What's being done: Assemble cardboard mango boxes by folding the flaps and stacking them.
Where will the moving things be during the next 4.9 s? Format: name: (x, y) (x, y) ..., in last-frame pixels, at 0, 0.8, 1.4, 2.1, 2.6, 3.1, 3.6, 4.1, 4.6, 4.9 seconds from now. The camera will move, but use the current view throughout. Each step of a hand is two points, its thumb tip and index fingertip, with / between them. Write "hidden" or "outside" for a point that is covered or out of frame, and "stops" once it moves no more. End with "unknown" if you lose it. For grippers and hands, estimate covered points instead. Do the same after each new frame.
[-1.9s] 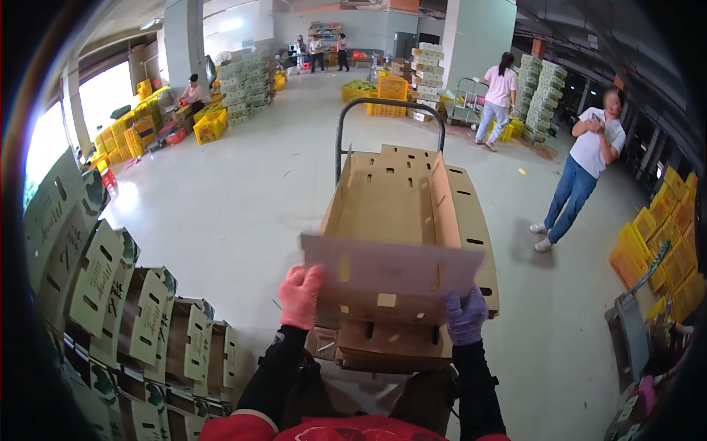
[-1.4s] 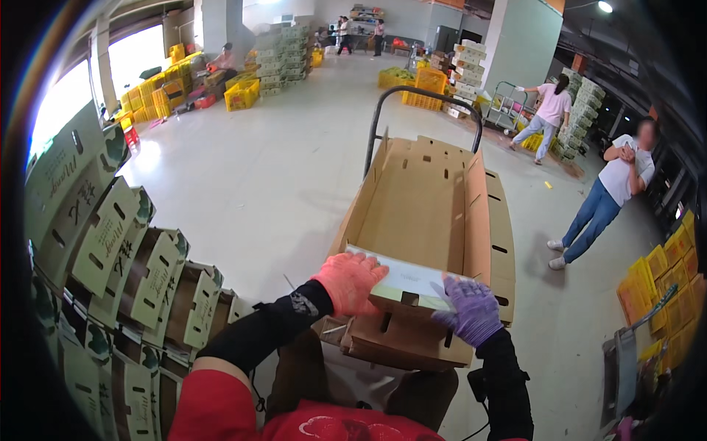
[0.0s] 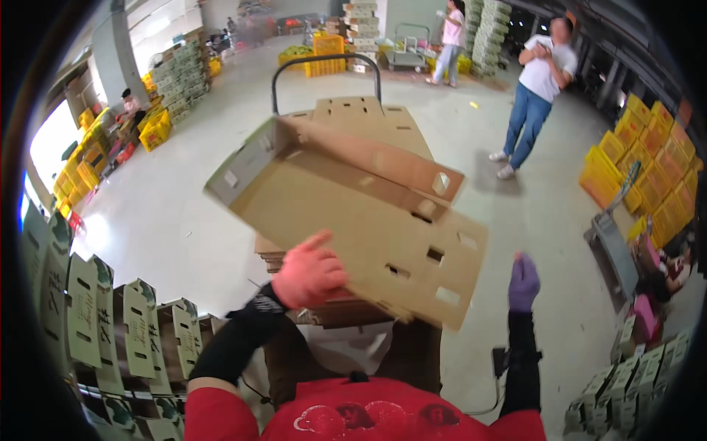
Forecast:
cardboard mango box: (342, 215) (346, 204) (349, 200) (356, 193) (341, 198) (347, 169) (348, 164) (353, 142) (292, 191) (180, 184)
left hand: (341, 285)/(337, 276) (357, 257)/(353, 221) (362, 253)/(379, 240) (348, 255)/(364, 248) (246, 214)/(245, 202) (296, 222)/(286, 214) (347, 243)/(334, 203) (323, 284)/(340, 255) (271, 257)/(269, 250) (187, 270)/(177, 262)
right hand: (514, 263)/(516, 254) (396, 243)/(404, 226) (428, 292)/(418, 273) (415, 288)/(397, 281) (418, 259)/(413, 240) (416, 217)/(428, 211) (395, 215)/(393, 187) (408, 274)/(388, 252) (396, 235)/(403, 205) (392, 219)/(394, 201)

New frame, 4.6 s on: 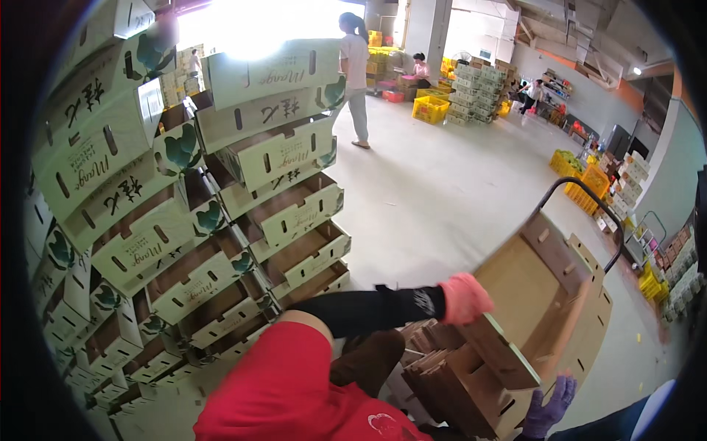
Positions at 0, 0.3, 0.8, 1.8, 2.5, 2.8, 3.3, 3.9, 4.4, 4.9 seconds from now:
cardboard mango box: (530, 295) (480, 203) (428, 24) (262, 32) (251, 60) (257, 49) hidden hidden hidden hidden
cardboard mango box: (580, 347) (580, 347) (580, 347) (580, 347) (580, 347) (580, 347) (580, 347) (571, 305) (583, 295) (584, 299)
left hand: (469, 314)/(473, 309) (419, 253)/(420, 241) (400, 72)/(394, 61) (377, 24)/(374, 19) (365, 25)/(360, 26) (362, 28)/(358, 29) (416, 157)/(424, 157) (457, 290)/(449, 283) (495, 316)/(507, 297) (494, 313)/(491, 308)
right hand: (538, 388)/(561, 375) (540, 374)/(554, 365) (544, 390)/(548, 390) (516, 351)/(522, 349) (501, 348)/(508, 343) (488, 363)/(496, 357) (561, 406)/(569, 411) (541, 398)/(538, 409) (540, 385)/(558, 377) (542, 380)/(545, 378)

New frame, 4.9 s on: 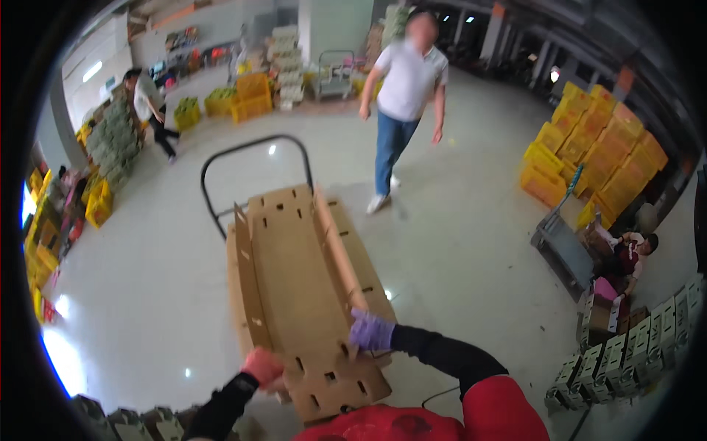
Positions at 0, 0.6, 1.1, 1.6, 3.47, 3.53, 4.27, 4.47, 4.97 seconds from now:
cardboard mango box: (304, 298) (300, 295) (300, 295) (296, 282) (307, 313) (296, 314) (297, 313) (288, 321) (316, 284)
left hand: (279, 364)/(275, 362) (334, 342)/(330, 337) (333, 341)/(333, 334) (277, 296)/(283, 297) (280, 358)/(284, 351) (269, 375)/(273, 368) (263, 385)/(268, 374) (263, 367)/(260, 360) (343, 346)/(340, 331)
right hand: (358, 338)/(358, 336) (355, 335)/(356, 320) (380, 380)/(389, 351) (351, 309)/(365, 300) (388, 286)/(381, 273) (348, 307)/(342, 295) (346, 311)/(340, 307) (339, 327)/(338, 323) (356, 333)/(358, 330)

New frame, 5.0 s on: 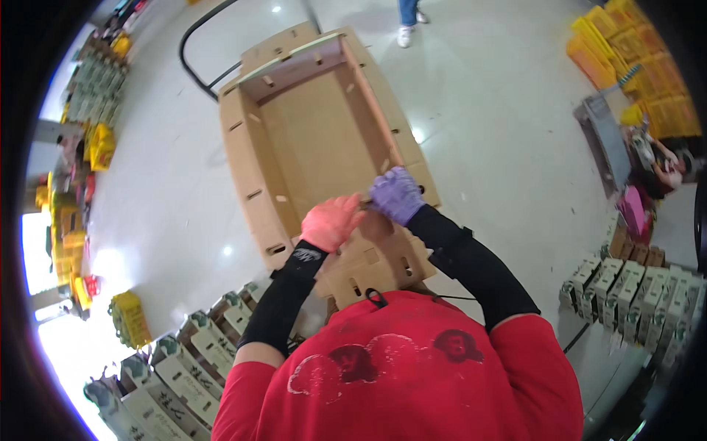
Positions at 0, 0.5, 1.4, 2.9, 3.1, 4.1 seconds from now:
cardboard mango box: (320, 143) (318, 148) (315, 118) (308, 143) (291, 154) hidden
left hand: (360, 218)/(356, 199) (360, 219)/(360, 208) (313, 221)/(310, 186) (279, 231)/(273, 227) (303, 242)/(270, 223) unknown
right hand: (376, 200)/(378, 196) (395, 293)/(380, 284) (345, 162)/(351, 149) (375, 183)/(376, 170) (396, 185)/(396, 182) (258, 222)/(251, 214)

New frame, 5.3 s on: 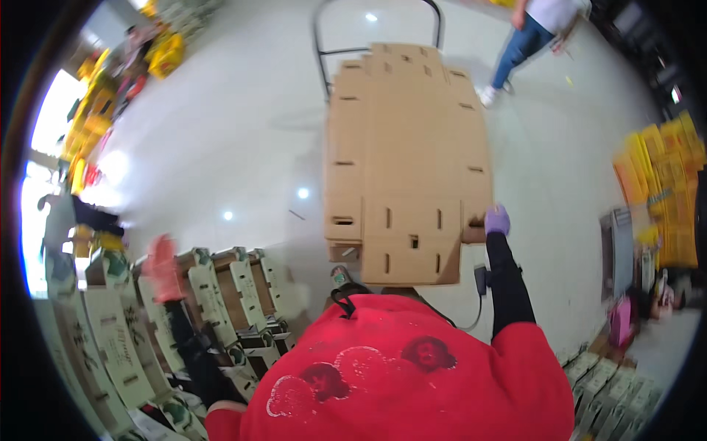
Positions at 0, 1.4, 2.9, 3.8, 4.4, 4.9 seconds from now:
cardboard mango box: (409, 165) (418, 160) (435, 150) (430, 148) (447, 146) (448, 132)
left hand: (161, 246)/(160, 236) (363, 211)/(366, 201) (423, 207)/(424, 201) (422, 206)/(424, 197) (434, 211)/(434, 203) (413, 181)/(407, 155)
right hand: (489, 207)/(495, 206) (463, 229)/(465, 210) (581, 140)/(568, 123) (501, 182)/(515, 163) (457, 278)/(454, 265) (447, 182)/(453, 168)

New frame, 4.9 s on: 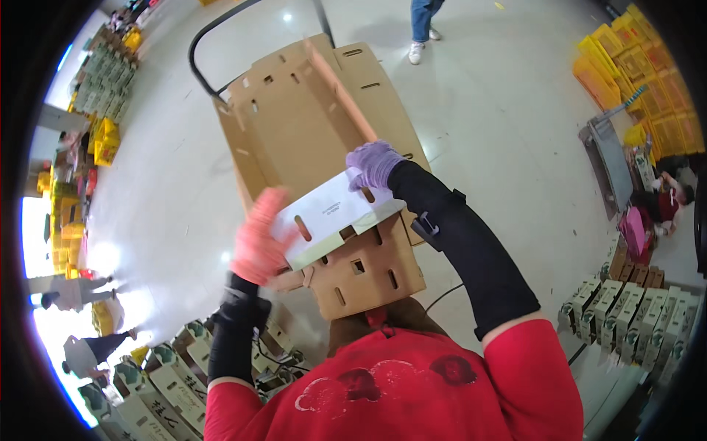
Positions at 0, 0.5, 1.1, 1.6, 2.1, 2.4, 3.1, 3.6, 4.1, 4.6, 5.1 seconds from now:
cardboard mango box: (309, 149) (315, 142) (303, 156) (278, 222) (280, 207) (297, 180) (285, 189) (262, 140) (335, 148) (329, 168) (83, 346)
left hand: (296, 226)/(285, 194) (335, 280)/(336, 250) (327, 237)/(329, 232) (290, 327)/(295, 312) (296, 283)/(287, 286) (362, 245)/(357, 221) (350, 233)/(357, 217) (284, 227)/(254, 190) (301, 252)/(306, 226) (315, 248)/(317, 244) (151, 400)/(144, 395)
right hand: (355, 188)/(357, 169) (390, 254)/(372, 238) (370, 271)/(354, 262) (391, 201)/(364, 210) (376, 226)/(373, 223) (383, 220)/(381, 213) (380, 233)/(375, 228) (292, 152)/(299, 138) (365, 275)/(352, 234) (384, 242)/(383, 230) (348, 210)/(350, 188)

